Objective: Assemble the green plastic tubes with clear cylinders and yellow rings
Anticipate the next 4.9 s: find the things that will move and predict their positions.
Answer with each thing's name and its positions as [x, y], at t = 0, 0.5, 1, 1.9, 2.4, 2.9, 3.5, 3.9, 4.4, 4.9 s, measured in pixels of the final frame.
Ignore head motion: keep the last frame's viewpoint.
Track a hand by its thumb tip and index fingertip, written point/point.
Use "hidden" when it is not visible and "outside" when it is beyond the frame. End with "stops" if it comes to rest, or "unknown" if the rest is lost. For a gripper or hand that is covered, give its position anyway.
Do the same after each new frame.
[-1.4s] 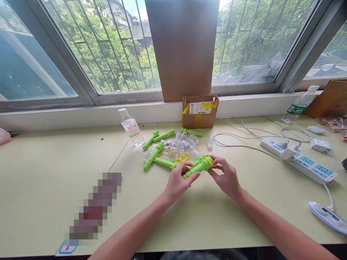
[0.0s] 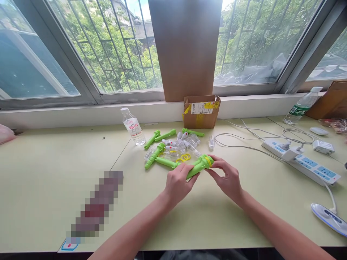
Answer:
left hand: [197, 173]/[195, 170] [199, 172]/[197, 175] [202, 173]/[198, 173] [203, 175]/[196, 173] [201, 173]/[197, 176] [198, 169]/[198, 182] [204, 174]/[201, 177] [203, 173]/[202, 181] [205, 177]/[198, 174] [202, 172]/[201, 176]

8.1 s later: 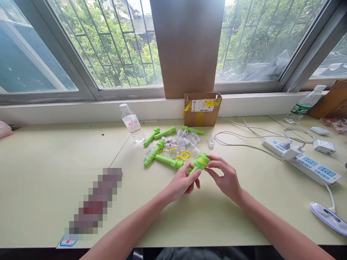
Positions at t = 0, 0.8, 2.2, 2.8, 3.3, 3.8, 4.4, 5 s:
green plastic tube: [197, 169] [197, 170] [194, 177] stops
left hand: [202, 170]/[198, 172] [203, 171]/[201, 172] [200, 167]/[201, 176] [202, 169]/[203, 172] [197, 165]/[204, 175] [197, 164]/[205, 175] [203, 171]/[204, 177] [202, 171]/[203, 177]
right hand: [208, 169]/[207, 167] [208, 170]/[207, 168] [205, 173]/[206, 170] [208, 170]/[205, 169] [207, 171]/[204, 169] [221, 162]/[212, 160] [215, 159]/[212, 160] [213, 159]/[211, 160]

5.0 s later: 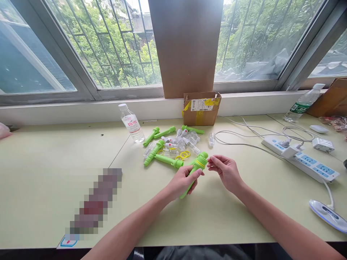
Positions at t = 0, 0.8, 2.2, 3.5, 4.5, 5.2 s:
green plastic tube: [193, 177] [193, 177] [188, 171] [191, 168] stops
yellow ring: [200, 163] [200, 163] [193, 158] stops
left hand: [201, 170]/[203, 176] [201, 169]/[203, 176] [194, 162]/[198, 168] [199, 168]/[196, 174] stops
right hand: [213, 158]/[210, 159] [212, 159]/[209, 160] [219, 153]/[211, 159] [208, 152]/[205, 149] [186, 146]/[184, 144] [187, 145]/[183, 143]

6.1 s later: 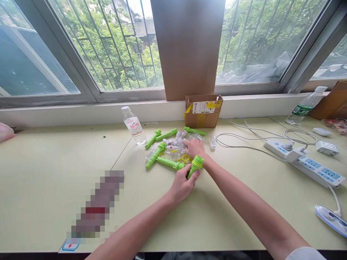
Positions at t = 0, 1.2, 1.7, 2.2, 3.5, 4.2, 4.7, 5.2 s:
green plastic tube: [194, 170] [196, 169] [196, 170] [197, 171] [199, 174] stops
yellow ring: [197, 163] [199, 164] [199, 164] [201, 166] [203, 170] stops
small white plastic insert: [189, 149] [210, 150] [210, 153] [210, 154] [213, 161] stops
clear plastic cylinder: [213, 142] [213, 142] [213, 142] [213, 142] [213, 142] [213, 142] [213, 142] [219, 148]
left hand: [200, 171]/[196, 177] [201, 173]/[196, 179] [201, 173]/[196, 179] [203, 175]/[197, 181] [205, 180]/[196, 184] stops
right hand: [186, 148]/[184, 145] [209, 158]/[211, 140] [208, 159]/[212, 144] [208, 159]/[211, 147] [206, 163]/[209, 162] [211, 154]/[210, 146] [211, 154]/[209, 146] [216, 150]/[220, 150]

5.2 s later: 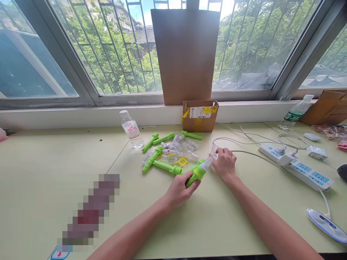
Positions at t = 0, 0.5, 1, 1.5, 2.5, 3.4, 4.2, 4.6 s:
green plastic tube: [195, 177] [193, 176] [191, 181] [183, 173] [184, 172] [185, 173] [182, 173] [182, 176]
yellow ring: [199, 173] [198, 171] [197, 178] [191, 173] [192, 171] [193, 173] [190, 172] [189, 174]
small white plastic insert: [208, 163] [206, 163] [206, 174] [202, 172] [203, 171] [204, 173] [201, 172] [199, 173]
clear plastic cylinder: [214, 152] [218, 152] [207, 173] [204, 172] [207, 171] [207, 173] [203, 173] [200, 173]
left hand: [200, 182]/[192, 187] [198, 181]/[190, 185] [194, 184]/[189, 186] [193, 181]/[179, 177] [189, 175]/[185, 170] [189, 176]/[186, 172] [187, 175]/[185, 172] [189, 179]/[189, 170]
right hand: [213, 155]/[216, 154] [227, 148]/[221, 150] [212, 163]/[210, 169] [201, 173]/[199, 166] [203, 170]/[200, 160] [202, 168]/[202, 170] [201, 175]/[201, 170] [201, 178]/[197, 172]

